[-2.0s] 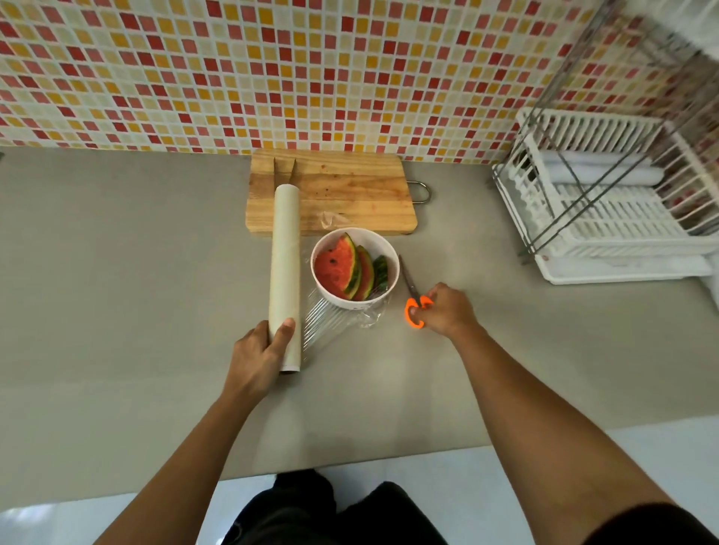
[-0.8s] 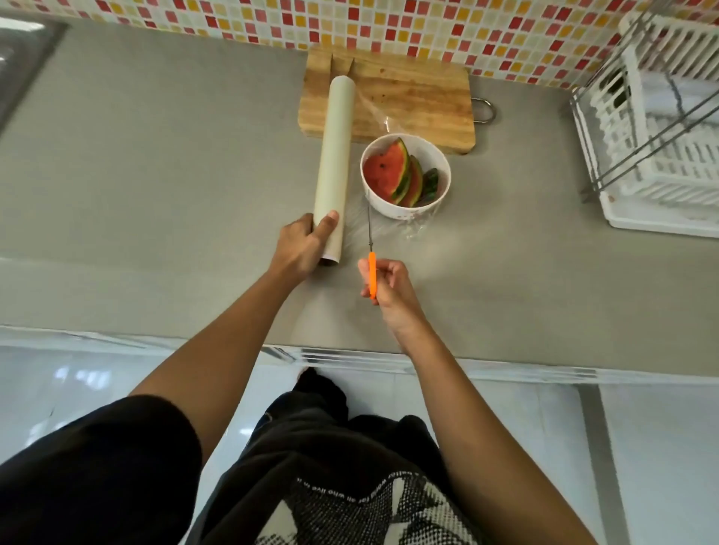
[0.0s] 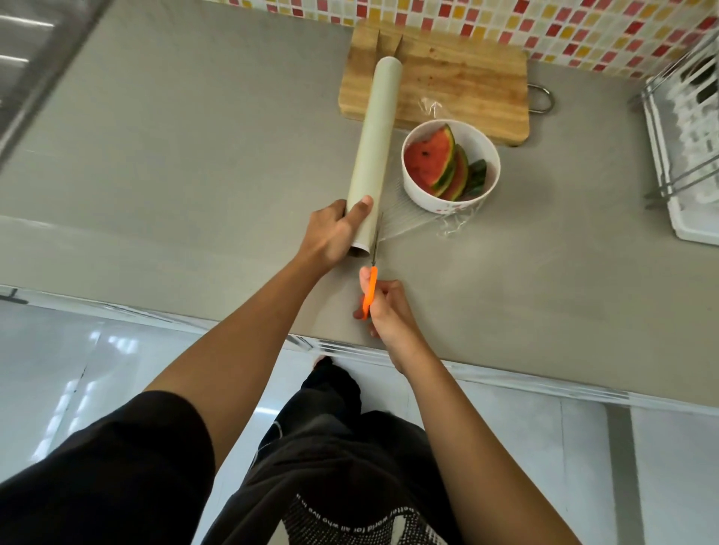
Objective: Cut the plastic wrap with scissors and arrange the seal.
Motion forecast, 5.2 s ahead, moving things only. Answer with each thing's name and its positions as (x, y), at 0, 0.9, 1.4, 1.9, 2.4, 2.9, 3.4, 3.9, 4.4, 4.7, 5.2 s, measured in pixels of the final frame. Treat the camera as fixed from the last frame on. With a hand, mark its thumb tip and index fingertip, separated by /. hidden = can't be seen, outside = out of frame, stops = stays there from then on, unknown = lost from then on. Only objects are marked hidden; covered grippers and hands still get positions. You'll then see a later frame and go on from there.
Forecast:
roll of plastic wrap: (374, 154) (374, 147) (371, 148) (369, 151) (361, 150) (356, 155) (347, 156) (340, 160) (338, 165) (339, 165) (329, 161)
orange-handled scissors: (373, 267) (377, 245) (381, 211) (383, 191) (374, 194) (371, 181) (369, 189) (366, 165) (366, 154) (367, 152) (362, 171)
left hand: (365, 196)/(350, 227) (365, 194)/(353, 223) (361, 193)/(353, 221) (352, 200)/(348, 227) (340, 190)/(344, 220) (331, 199)/(335, 222) (320, 195)/(328, 222) (311, 199)/(320, 223) (309, 203)/(303, 235) (310, 152)/(319, 166) (321, 143)/(334, 166)
right hand: (359, 264)/(365, 289) (366, 244)/(368, 259) (370, 210)/(374, 226) (367, 190)/(370, 205) (363, 186)/(364, 213) (357, 177)/(356, 191) (359, 182)/(358, 210) (355, 156)/(352, 180) (346, 146)/(351, 167) (348, 146)/(352, 165) (348, 155)/(347, 188)

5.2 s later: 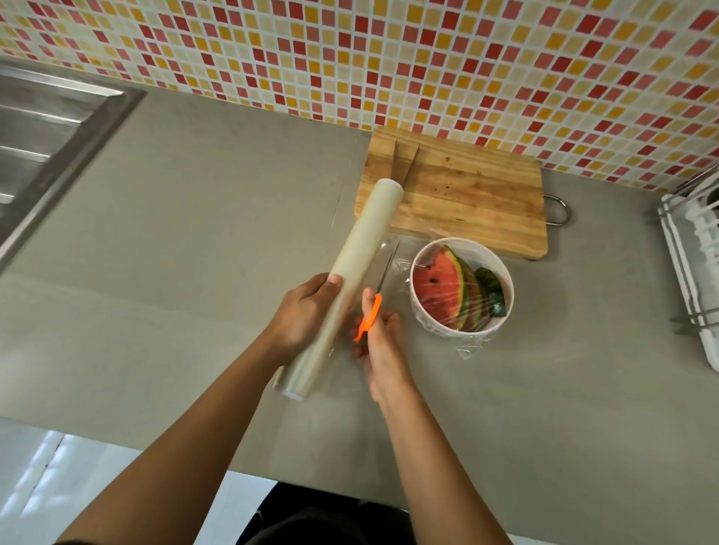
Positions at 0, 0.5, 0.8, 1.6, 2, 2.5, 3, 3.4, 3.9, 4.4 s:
roll of plastic wrap: (344, 283) (339, 284) (325, 289) (274, 297) (285, 287) (283, 291) stops
orange-handled scissors: (377, 294) (374, 265) (372, 257) (361, 243) (335, 306) (328, 323) stops
white bowl of watermelon slices: (462, 287) (462, 287) (462, 287) (462, 287) (462, 287) (462, 287) (462, 287) (454, 287) (451, 319) (454, 318)
left hand: (337, 273)/(349, 290) (331, 272)/(343, 288) (318, 279)/(329, 284) (266, 283)/(282, 292) (272, 275)/(280, 278) (272, 283)/(278, 289) (253, 265)/(251, 269) (391, 293)/(407, 304) (408, 257)/(426, 291) (408, 253)/(414, 286)
right hand: (364, 285)/(361, 312) (361, 260)/(356, 285) (360, 249)/(354, 281) (347, 237)/(345, 257) (327, 314)/(342, 312) (319, 334)/(335, 326) (391, 296)/(395, 292) (515, 249)/(482, 260) (541, 274)/(494, 305) (517, 252)/(469, 282)

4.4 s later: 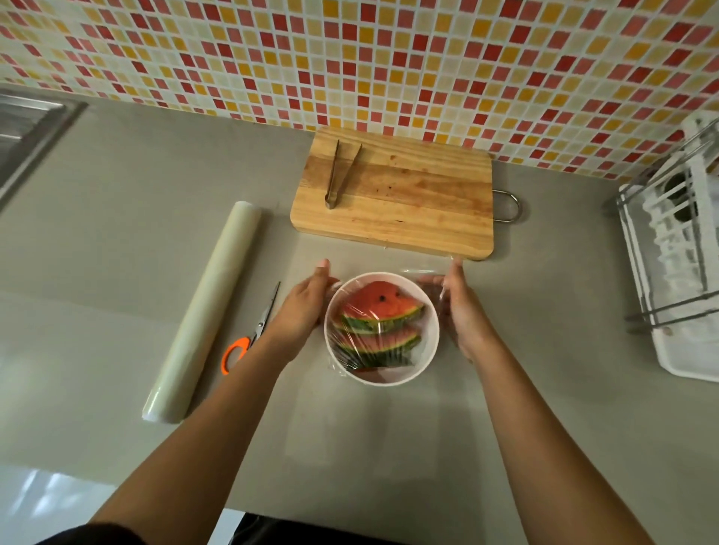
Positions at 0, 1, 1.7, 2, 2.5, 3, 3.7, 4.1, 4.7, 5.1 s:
left hand: (331, 261)/(346, 294) (339, 265)/(341, 287) (330, 263)/(332, 284) (327, 263)/(341, 293) (312, 263)/(317, 273) (348, 257)/(348, 287) (354, 254)/(353, 271) (348, 254)/(352, 272) (345, 266)/(337, 282) (337, 251)/(340, 269)
right hand: (446, 255)/(407, 287) (418, 265)/(405, 277) (433, 259)/(413, 262) (430, 260)/(411, 263) (428, 259)/(411, 264) (426, 258)/(408, 263) (426, 259)/(409, 261) (411, 253)/(398, 258) (419, 255)/(404, 259) (415, 251)/(402, 254)

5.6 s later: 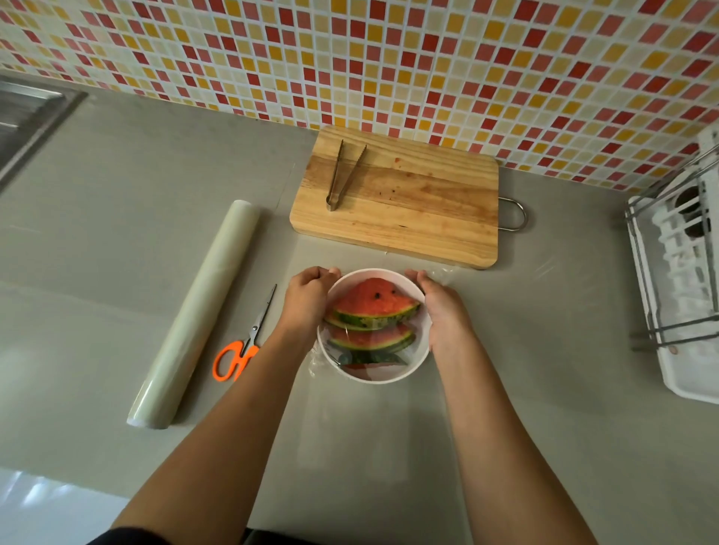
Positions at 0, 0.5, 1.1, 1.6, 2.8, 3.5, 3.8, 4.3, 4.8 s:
white bowl of watermelon slices: (374, 326) (373, 326) (374, 324) (375, 324) (372, 330) (373, 335) (380, 340) stops
left hand: (336, 271)/(339, 286) (329, 284)/(328, 262) (319, 297)/(335, 268) (315, 294)/(337, 271) (310, 292)/(314, 258) (276, 329)/(296, 338) (308, 284)/(344, 310) (341, 274)/(356, 292) (335, 269)/(365, 272)
right hand: (413, 273)/(398, 275) (431, 300)/(426, 267) (449, 287)/(427, 261) (460, 281)/(397, 279) (424, 269)/(400, 309) (445, 258)/(394, 287) (452, 305)/(397, 327) (415, 277)/(398, 299) (436, 271)/(396, 291)

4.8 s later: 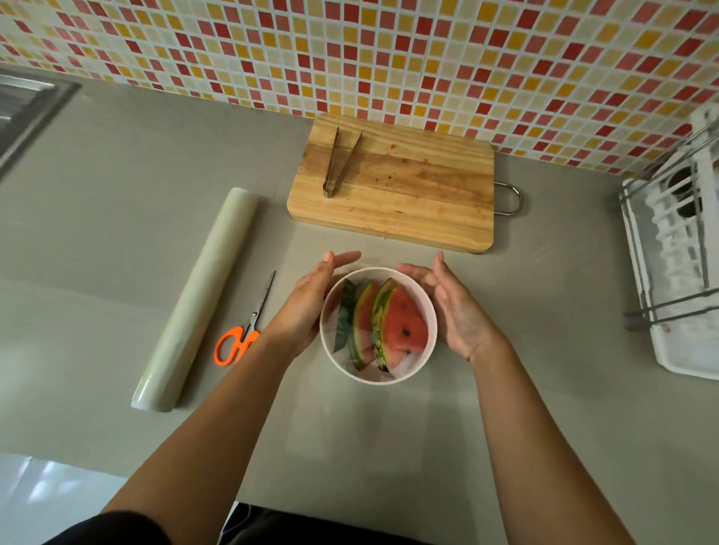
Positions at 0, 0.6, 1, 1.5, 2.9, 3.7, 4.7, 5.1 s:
white bowl of watermelon slices: (379, 325) (379, 325) (378, 324) (378, 324) (382, 322) (375, 320) (368, 324) (364, 305)
left hand: (333, 253)/(363, 256) (342, 254)/(367, 253) (332, 243)/(373, 267) (322, 242)/(343, 270) (348, 244)/(379, 288) (284, 293)/(317, 283) (297, 313)/(345, 303) (278, 288)/(316, 275)
right hand: (433, 252)/(394, 274) (428, 249)/(391, 254) (440, 243)/(377, 279) (436, 244)/(410, 296) (455, 261)/(386, 277) (462, 262)/(423, 256) (422, 276)/(400, 322) (436, 262)/(421, 281)

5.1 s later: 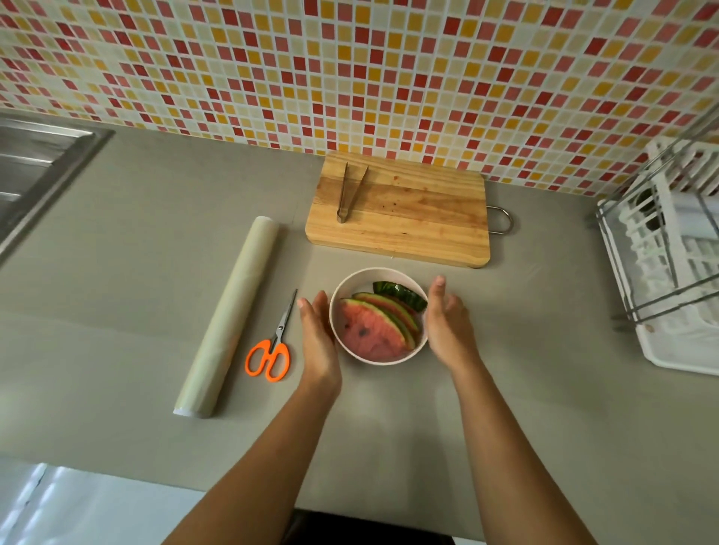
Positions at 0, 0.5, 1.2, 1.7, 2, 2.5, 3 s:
white bowl of watermelon slices: (380, 316) (383, 315) (379, 314) (381, 308) (381, 300) stops
left hand: (305, 301)/(335, 290) (310, 291)/(336, 307) (336, 285)/(326, 305) (318, 264)/(357, 268) (319, 260)/(357, 264) (330, 259)/(363, 269) (325, 260)/(355, 265)
right hand: (445, 273)/(429, 293) (452, 282)/(402, 283) (457, 284)/(414, 277) (459, 287)/(415, 271) (447, 271)/(419, 266) (383, 354)/(423, 286) (392, 356)/(435, 285)

